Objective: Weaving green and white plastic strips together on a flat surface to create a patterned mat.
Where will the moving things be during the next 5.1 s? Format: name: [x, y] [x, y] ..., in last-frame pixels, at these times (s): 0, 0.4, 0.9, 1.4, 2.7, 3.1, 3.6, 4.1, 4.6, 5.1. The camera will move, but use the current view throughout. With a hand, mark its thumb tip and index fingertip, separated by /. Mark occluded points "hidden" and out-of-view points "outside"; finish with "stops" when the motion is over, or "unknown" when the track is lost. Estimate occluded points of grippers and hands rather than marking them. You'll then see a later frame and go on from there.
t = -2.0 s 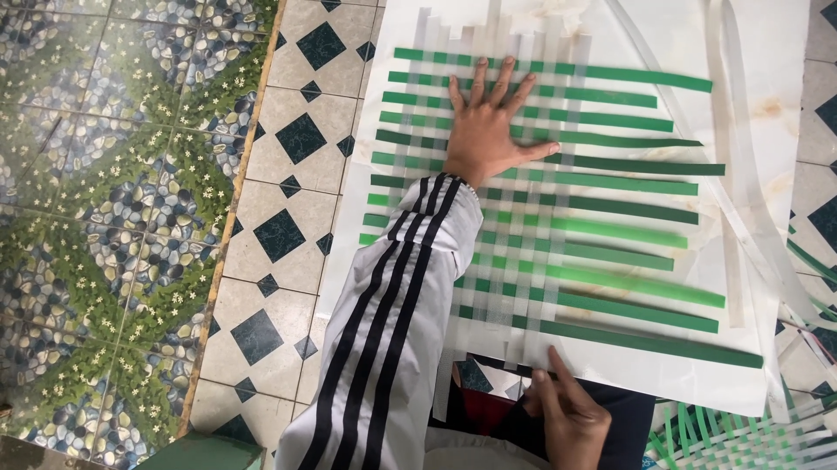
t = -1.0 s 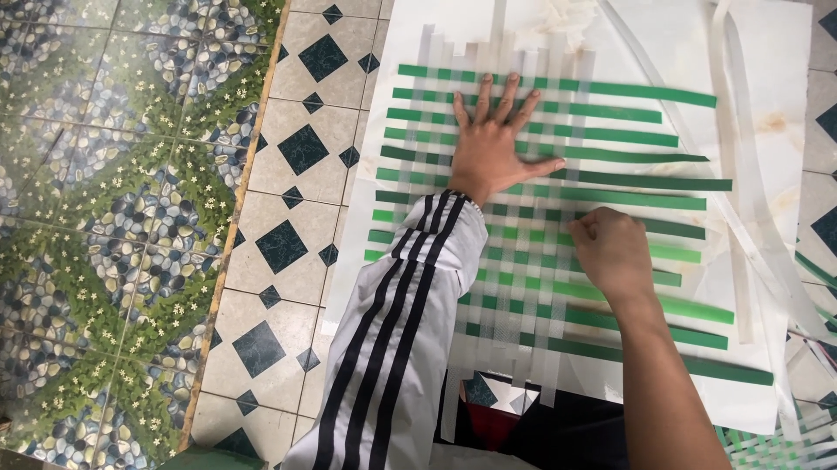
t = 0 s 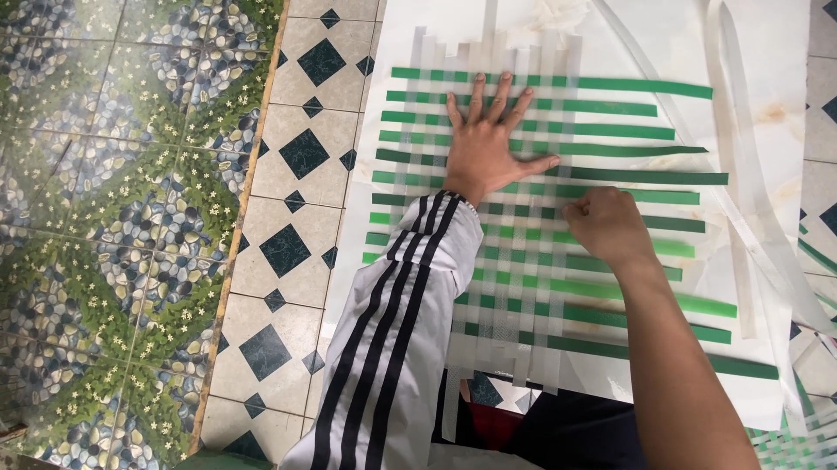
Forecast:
left hand: [558, 159]/[531, 85] [557, 160]/[530, 87] [559, 160]/[532, 86] [559, 159]/[533, 87] [557, 158]/[531, 86] [558, 155]/[532, 86] [562, 152]/[535, 99] [468, 299]/[475, 259] [475, 300]/[447, 244] [473, 292]/[445, 237]
right hand: [569, 207]/[589, 232] [570, 205]/[582, 230] [573, 207]/[593, 228] [572, 202]/[580, 227] [551, 270]/[550, 229] [554, 260]/[549, 230] [565, 261]/[552, 234] [570, 272]/[548, 241] [502, 307]/[532, 251] [495, 302]/[533, 248]

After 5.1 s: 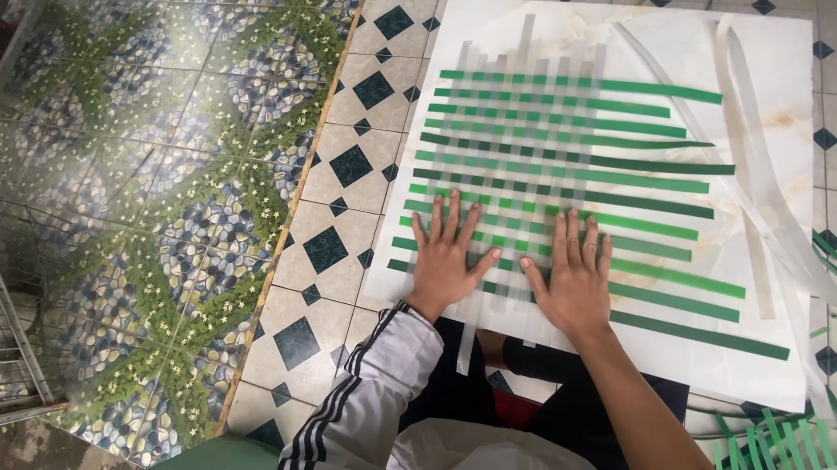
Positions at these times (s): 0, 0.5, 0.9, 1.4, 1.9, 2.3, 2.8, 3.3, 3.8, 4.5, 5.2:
left hand: [501, 252]/[479, 204] [500, 251]/[480, 206] [489, 240]/[481, 206] [472, 228]/[479, 207] [447, 286]/[466, 221] [445, 294]/[467, 215] [445, 294]/[470, 215] [448, 281]/[468, 216] [450, 263]/[467, 216] [458, 264]/[461, 216] [463, 267]/[471, 212]
right hand: [521, 261]/[557, 215] [521, 263]/[552, 220] [525, 259]/[553, 220] [529, 256]/[554, 224] [563, 282]/[563, 232] [577, 315]/[562, 229] [581, 311]/[560, 232] [582, 311]/[561, 230] [571, 288]/[562, 229] [579, 290]/[562, 232] [581, 292]/[564, 235]

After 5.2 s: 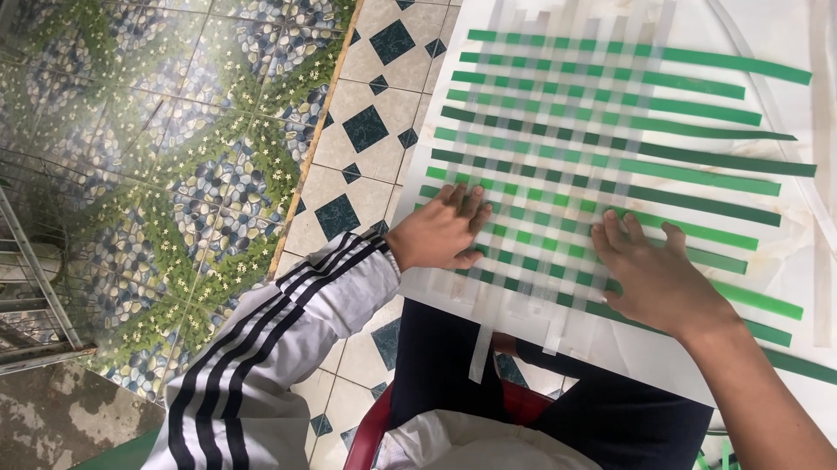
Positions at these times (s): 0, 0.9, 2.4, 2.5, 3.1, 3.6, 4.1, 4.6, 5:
left hand: [481, 260]/[494, 201] [487, 265]/[491, 202] [525, 191]/[507, 154] [526, 192]/[508, 157] [528, 200]/[504, 132] [525, 199]/[505, 140] [543, 168]/[516, 107] [544, 162]/[501, 112] [545, 150]/[508, 94]
right hand: [609, 296]/[596, 232] [608, 295]/[593, 229] [554, 213]/[578, 179] [555, 213]/[578, 183] [551, 218]/[639, 168] [551, 218]/[641, 171] [581, 186]/[671, 134] [582, 182]/[663, 138] [595, 165]/[683, 107]

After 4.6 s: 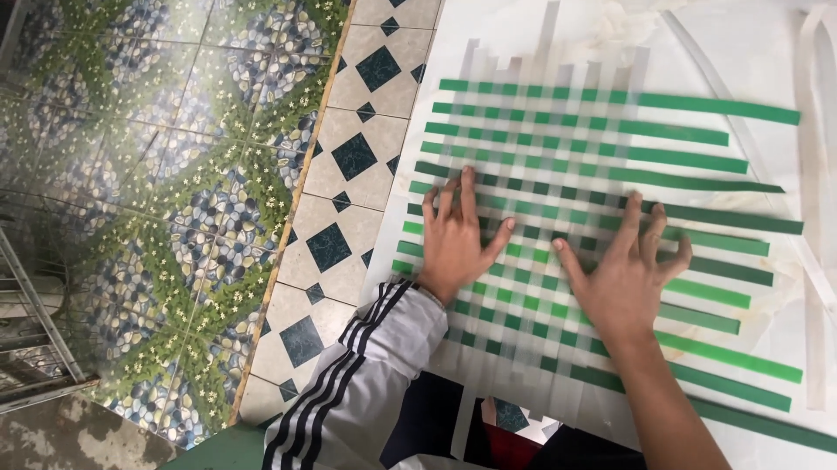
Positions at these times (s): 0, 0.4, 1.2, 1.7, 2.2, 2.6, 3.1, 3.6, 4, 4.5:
left hand: [514, 221]/[468, 170] [514, 209]/[473, 153] [515, 194]/[482, 144] [510, 195]/[479, 143] [511, 192]/[481, 141] [510, 196]/[483, 149] [516, 196]/[494, 128] [523, 185]/[482, 130] [531, 169]/[501, 102] [533, 171]/[507, 111]
right hand: [554, 241]/[636, 197] [566, 224]/[654, 166] [561, 218]/[638, 173] [562, 219]/[632, 167] [560, 217]/[637, 163] [563, 217]/[637, 171] [553, 225]/[659, 148] [565, 215]/[661, 156] [581, 192]/[660, 130] [578, 193]/[655, 140]

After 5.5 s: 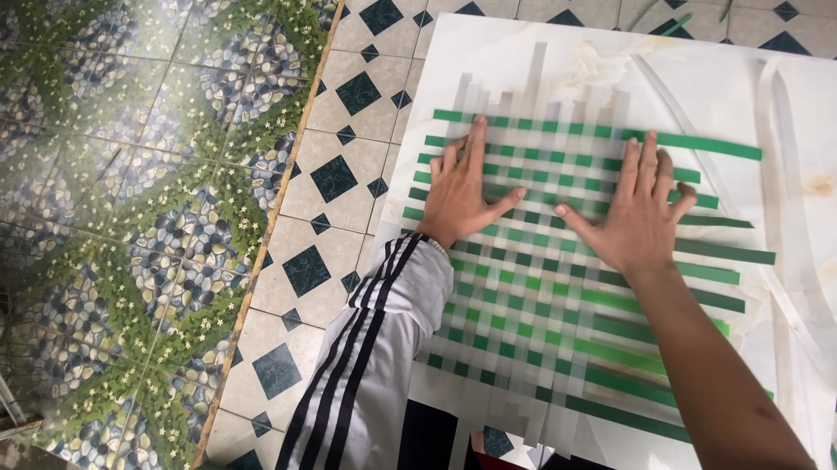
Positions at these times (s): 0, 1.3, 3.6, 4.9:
left hand: [526, 193]/[483, 116] [516, 173]/[487, 133] outside unknown
right hand: [557, 208]/[635, 137] [568, 200]/[621, 168] outside [549, 288]/[572, 313]

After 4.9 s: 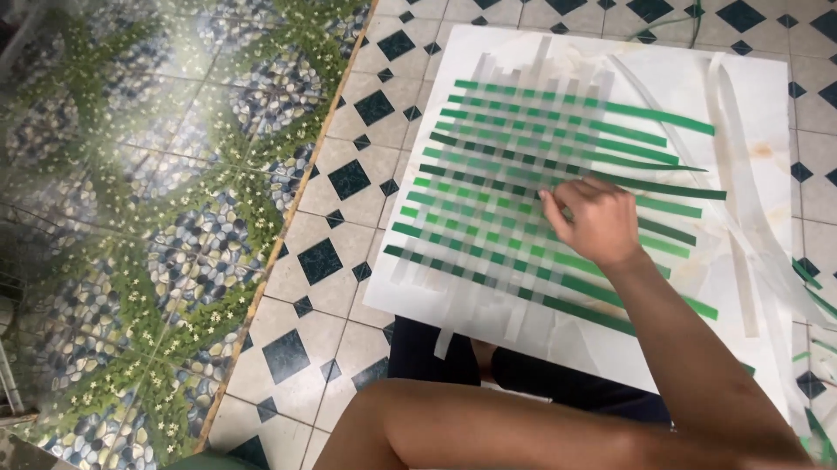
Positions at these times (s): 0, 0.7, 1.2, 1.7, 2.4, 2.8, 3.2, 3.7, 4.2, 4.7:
long translucent white plastic strip: [741, 183] [741, 183] [741, 183] [741, 183] [741, 183] [741, 183] [741, 183] [740, 186] [834, 125] [474, 276]
right hand: [549, 190]/[567, 211] [581, 302]/[604, 260] [564, 302]/[588, 264] [507, 316]/[532, 264] [517, 314]/[534, 262] [518, 309]/[535, 262] [734, 250]/[731, 244] [767, 255]/[784, 258] [828, 245]/outside [611, 366]/[606, 348]

